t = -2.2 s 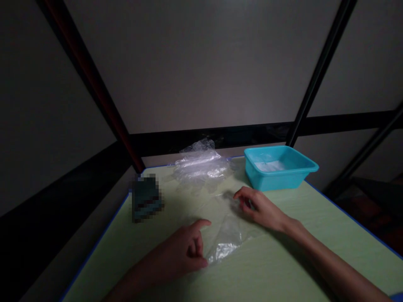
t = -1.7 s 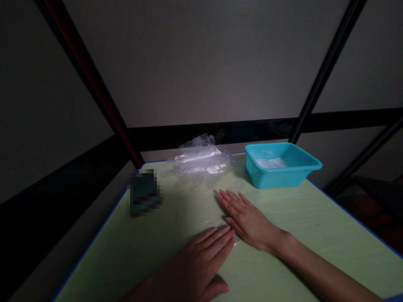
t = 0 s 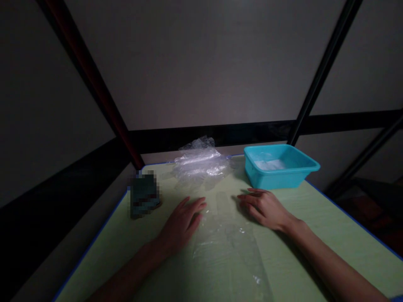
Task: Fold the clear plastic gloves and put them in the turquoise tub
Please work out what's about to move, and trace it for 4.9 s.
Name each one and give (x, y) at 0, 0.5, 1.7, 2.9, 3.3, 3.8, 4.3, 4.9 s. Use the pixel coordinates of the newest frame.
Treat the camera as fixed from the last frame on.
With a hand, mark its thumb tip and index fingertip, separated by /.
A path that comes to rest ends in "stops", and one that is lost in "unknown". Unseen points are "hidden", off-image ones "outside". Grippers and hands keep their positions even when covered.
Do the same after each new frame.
clear plastic glove: (227, 243) (230, 245) (232, 253) (232, 251) (230, 247) (226, 214) stops
left hand: (201, 214)/(208, 200) (205, 228)/(215, 218) (203, 211)/(211, 209) (206, 215)/(211, 216) (206, 217)/(212, 217) (198, 215)/(214, 217) (209, 211)/(208, 216) (205, 213)/(206, 208)
right hand: (247, 204)/(236, 200) (241, 215)/(228, 213) (290, 294)/outside outside unknown

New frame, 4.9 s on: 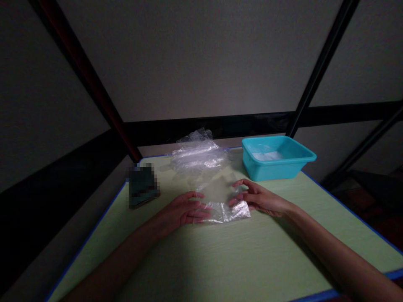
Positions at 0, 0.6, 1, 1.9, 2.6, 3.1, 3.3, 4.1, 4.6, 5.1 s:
clear plastic glove: (222, 204) (220, 205) (220, 206) (222, 208) (224, 205) (215, 217) (214, 221) (223, 221) (222, 221) (226, 223)
left hand: (202, 203)/(204, 198) (199, 221)/(195, 193) (195, 218)/(195, 193) (205, 224)/(211, 198) (201, 210)/(205, 214) (204, 175)/(197, 184) (218, 184)/(210, 189) (208, 222)/(210, 196) (209, 230)/(205, 197) (222, 241)/(228, 208)
right hand: (237, 196)/(235, 188) (242, 200)/(241, 185) (243, 197)/(237, 185) (244, 227)/(235, 213) (251, 202)/(252, 208) (251, 202)/(259, 199) (249, 221)/(256, 218) (224, 212)/(218, 186) (225, 213)/(220, 186) (228, 209)/(218, 190)

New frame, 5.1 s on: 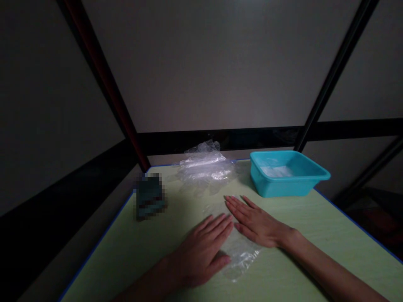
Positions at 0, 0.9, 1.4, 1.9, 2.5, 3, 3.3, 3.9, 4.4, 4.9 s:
clear plastic glove: (234, 242) (235, 237) (235, 236) (235, 236) (232, 234) (226, 217) (224, 215) (223, 215) stops
left hand: (230, 263)/(237, 226) (207, 214)/(213, 214) (207, 213)/(213, 215) (208, 214)/(214, 217) (206, 214)/(213, 218) (204, 216)/(204, 217) (202, 216)/(200, 214) (202, 217)/(199, 213) (202, 215)/(199, 212) (210, 211)/(212, 203)
right hand: (236, 226)/(225, 204) (278, 242)/(271, 242) (275, 250)/(272, 249) (271, 247)/(273, 252) (260, 233)/(249, 229) (245, 211)/(249, 214) (244, 207)/(241, 199) (242, 203)/(240, 200) (230, 217)/(226, 197) (231, 216)/(227, 197)

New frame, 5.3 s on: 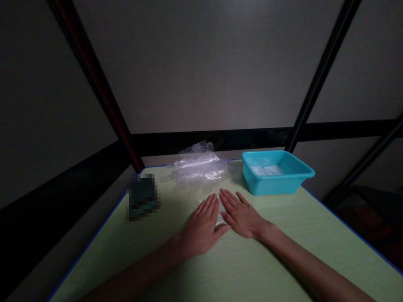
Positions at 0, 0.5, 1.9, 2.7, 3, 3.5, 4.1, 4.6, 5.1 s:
clear plastic glove: (219, 214) (214, 214) (216, 227) (216, 213) (215, 214) (214, 212) (211, 214) stops
left hand: (229, 228)/(220, 202) (204, 233)/(209, 203) (206, 247)/(214, 228) (208, 219)/(208, 227) (204, 218)/(203, 202) (201, 219)/(193, 192) (198, 212)/(197, 199) (209, 235)/(213, 210) (207, 237)/(212, 209)
right hand: (223, 214)/(220, 196) (226, 206)/(222, 192) (236, 247)/(230, 247) (221, 208)/(221, 200) (226, 207)/(223, 199) (225, 201)/(222, 200) (212, 230)/(208, 206) (216, 229)/(208, 206) (217, 228)/(210, 204)

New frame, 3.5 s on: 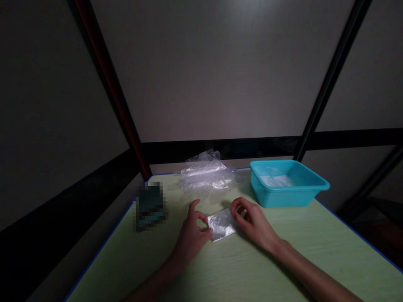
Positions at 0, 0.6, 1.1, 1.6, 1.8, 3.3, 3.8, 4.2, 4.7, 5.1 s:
clear plastic glove: (222, 224) (219, 226) (220, 227) (219, 228) (221, 224) (284, 175) (279, 180) (284, 185) (285, 187) (286, 188)
left hand: (209, 231)/(201, 201) (206, 224)/(204, 209) (218, 249)/(221, 222) (216, 251)/(220, 220) (211, 244)/(215, 214) (243, 195)/(245, 206) (248, 203)/(246, 216) (251, 205)/(248, 217) stops
right hand: (234, 213)/(231, 211) (221, 244)/(216, 217) (225, 243)/(216, 217) (226, 242)/(218, 215) (232, 238)/(224, 220) (284, 167)/(282, 159) (281, 171)/(280, 167) (287, 175)/(281, 173) (281, 187)/(281, 182) (282, 187)/(280, 181)

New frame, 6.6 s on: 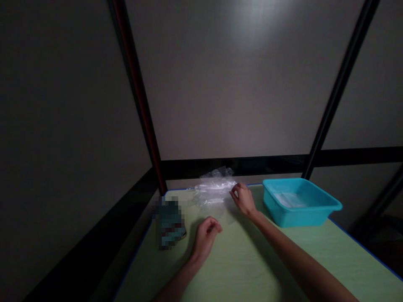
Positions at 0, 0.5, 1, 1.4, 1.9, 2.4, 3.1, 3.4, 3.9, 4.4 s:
clear plastic glove: (220, 193) (241, 243) (244, 251) (249, 261) (252, 265) (250, 264) (248, 269) (248, 264) (252, 262) (257, 268)
left hand: (220, 225)/(219, 229) (220, 224)/(213, 209) (232, 241)/(221, 211) (219, 235)/(221, 212) (235, 265)/(238, 237) (237, 264)/(238, 236) (235, 262)/(235, 232) (232, 256)/(229, 228) (246, 270)/(245, 239) (245, 273)/(246, 242)
right hand: (231, 193)/(230, 196) (253, 218)/(253, 222) (257, 252)/(248, 223) (258, 239)/(252, 221) (262, 227)/(254, 221) (257, 236)/(246, 221) (246, 250)/(245, 223) (252, 233)/(250, 213) (251, 270)/(239, 226) outside/(237, 260)

